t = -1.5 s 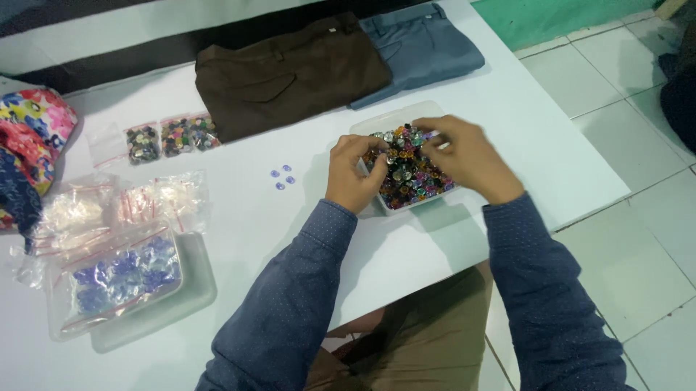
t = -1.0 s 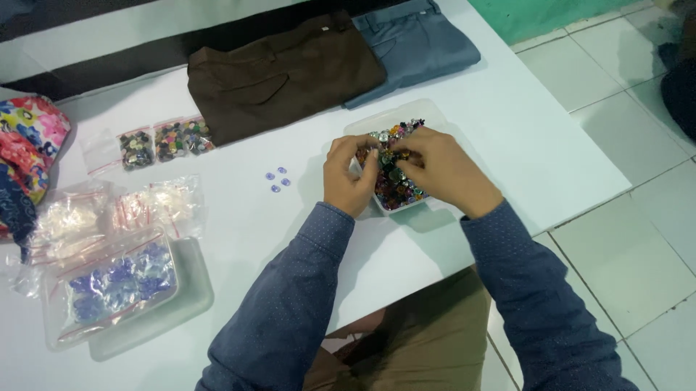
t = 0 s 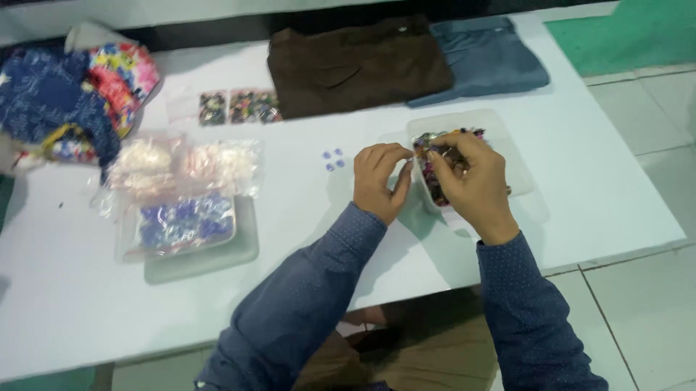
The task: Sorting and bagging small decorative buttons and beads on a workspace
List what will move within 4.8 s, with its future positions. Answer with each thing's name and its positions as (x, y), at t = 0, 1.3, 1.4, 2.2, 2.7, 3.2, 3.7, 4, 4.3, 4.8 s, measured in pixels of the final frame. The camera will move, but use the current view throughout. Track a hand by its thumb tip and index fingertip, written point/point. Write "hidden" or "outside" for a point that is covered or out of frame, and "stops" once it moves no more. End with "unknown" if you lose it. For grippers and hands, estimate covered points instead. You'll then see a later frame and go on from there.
left hand: (409, 162)/(413, 155) (309, 167)/(308, 194) (320, 177)/(319, 193) (413, 141)/(424, 136) (424, 155)/(433, 154) (416, 139)/(423, 137) (421, 144)/(428, 138) (465, 178)/(476, 155) (443, 171)/(447, 161) (481, 194)/(486, 177)
right hand: (431, 153)/(432, 144) (353, 209)/(362, 220) (357, 215)/(369, 228) (503, 170)/(497, 168) (469, 163)/(453, 153) (434, 169)/(429, 156) (500, 153)/(495, 140) (502, 168)/(492, 167) (522, 147)/(504, 136) (543, 162)/(526, 140)

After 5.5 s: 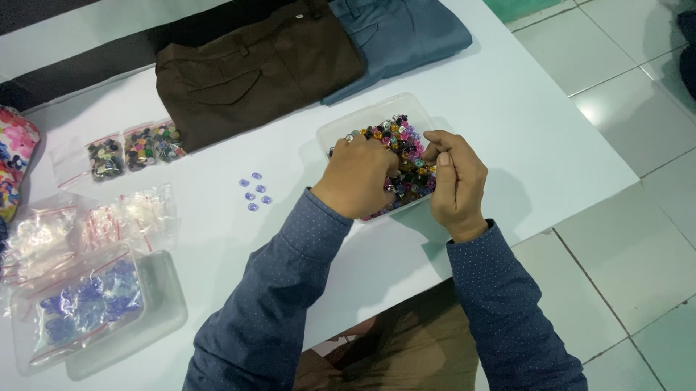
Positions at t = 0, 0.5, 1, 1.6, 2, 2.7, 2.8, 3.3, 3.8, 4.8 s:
left hand: (386, 192)/(391, 177) (401, 163)/(411, 152) (405, 143)/(402, 134) (393, 168)/(392, 160) (390, 172)/(386, 161) (373, 168)/(373, 162) (371, 165)/(373, 163) (372, 166)/(373, 160) (381, 159)/(378, 149) (249, 229)/(246, 217)
right hand: (447, 153)/(426, 135) (459, 151)/(435, 130) (469, 148)/(447, 124) (464, 153)/(444, 128) (456, 153)/(437, 135) (402, 156)/(391, 142) (396, 157)/(385, 137) (390, 150)/(379, 139) (380, 147)/(379, 140) (258, 226)/(248, 219)

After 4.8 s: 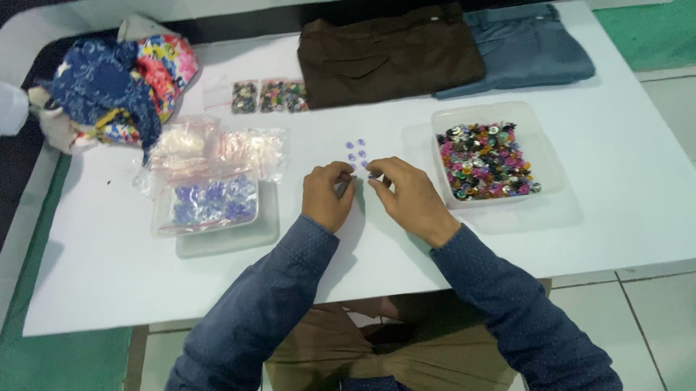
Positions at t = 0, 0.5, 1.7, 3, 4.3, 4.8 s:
left hand: (351, 185)/(352, 173) (356, 185)/(356, 178) (343, 182)/(343, 173) (333, 170)/(336, 147) (337, 195)/(309, 161) (322, 183)/(298, 156)
right hand: (373, 178)/(366, 170) (366, 176)/(363, 170) (370, 173)/(367, 163) (377, 161)/(370, 141) (289, 158)/(287, 144) (274, 162)/(266, 148)

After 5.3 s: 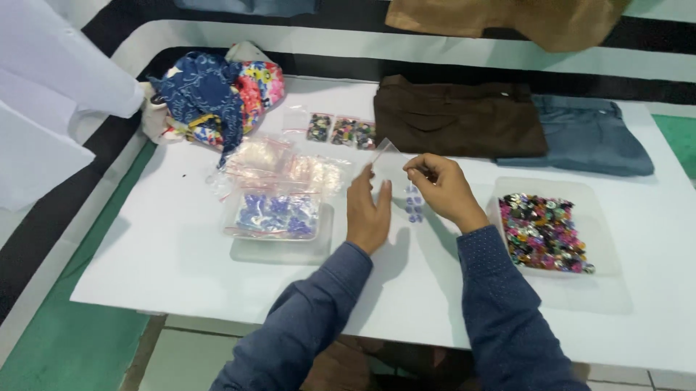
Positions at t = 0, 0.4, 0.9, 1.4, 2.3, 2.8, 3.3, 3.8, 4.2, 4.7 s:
small clear zip bag: (389, 161) (425, 165) (415, 152) (415, 160) (408, 177) (395, 170) (397, 163) (390, 162) (401, 173) (400, 175)
left hand: (387, 183)/(370, 166) (415, 168)/(416, 163) (410, 169)/(413, 163) (407, 172)/(411, 172) (404, 180)/(408, 162) (396, 173)/(396, 168) (397, 172)/(396, 166) (395, 171)/(388, 173) (398, 193)/(405, 150) (380, 174)/(400, 153)
right hand: (413, 175)/(407, 169) (438, 166)/(439, 156) (413, 166)/(413, 163) (422, 167)/(417, 172) (412, 176)/(417, 179) (411, 167)/(407, 168) (398, 180)/(399, 170) (397, 176)/(396, 166) (408, 171)/(401, 165) (413, 182)/(407, 171)

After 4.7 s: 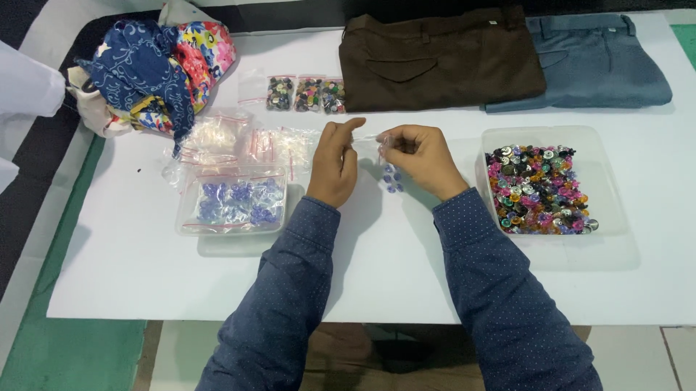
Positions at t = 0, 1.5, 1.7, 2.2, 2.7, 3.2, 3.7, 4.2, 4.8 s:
small clear zip bag: (369, 146) (361, 146) (362, 143) (363, 143) (355, 135) (359, 143) (366, 149) (355, 142) (363, 145)
left hand: (346, 147)/(365, 120) (374, 155)/(360, 119) (374, 154)/(361, 119) (380, 152)/(359, 116) (374, 141)/(350, 110) (377, 148)/(355, 117) (387, 155)/(366, 121) (374, 143)/(349, 115) (381, 150)/(360, 118)
right hand: (385, 152)/(377, 140) (385, 153)/(380, 141) (385, 152)/(379, 143) (366, 128)/(363, 117) (392, 157)/(401, 148) (388, 165)/(384, 160) (369, 132)/(368, 125) (386, 172)/(400, 166) (390, 137)/(390, 127)

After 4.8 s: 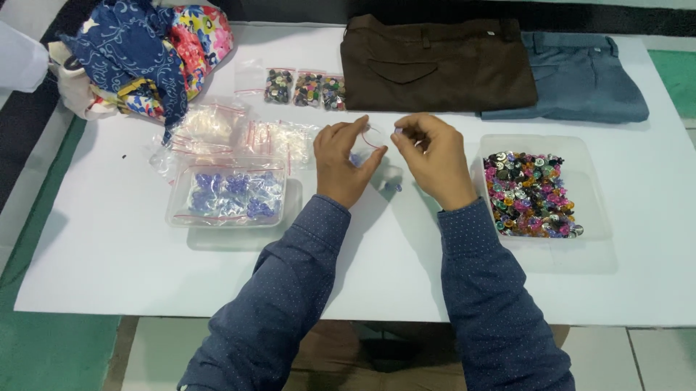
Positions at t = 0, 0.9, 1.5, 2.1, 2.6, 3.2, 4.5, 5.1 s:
small clear zip bag: (367, 144) (365, 140) (376, 149) (381, 153) (391, 163) (387, 171) (255, 178) (231, 183)
purple button: hidden (389, 183) (387, 135) hidden hidden hidden hidden hidden
purple button: (398, 188) (393, 183) (390, 136) hidden hidden hidden hidden hidden
left hand: (384, 150)/(365, 117) (381, 143)/(362, 112) (389, 158)/(378, 123) (375, 151)/(373, 122) (378, 149)/(379, 142) (370, 160)/(369, 157) (232, 156)/(244, 144) (231, 157)/(235, 155)
right hand: (396, 138)/(396, 127) (392, 187)/(388, 180) (387, 140)/(386, 129) (385, 154)/(380, 145) (392, 151)/(390, 149) (396, 165)/(403, 161) (256, 195)/(262, 188) (231, 209)/(239, 207)

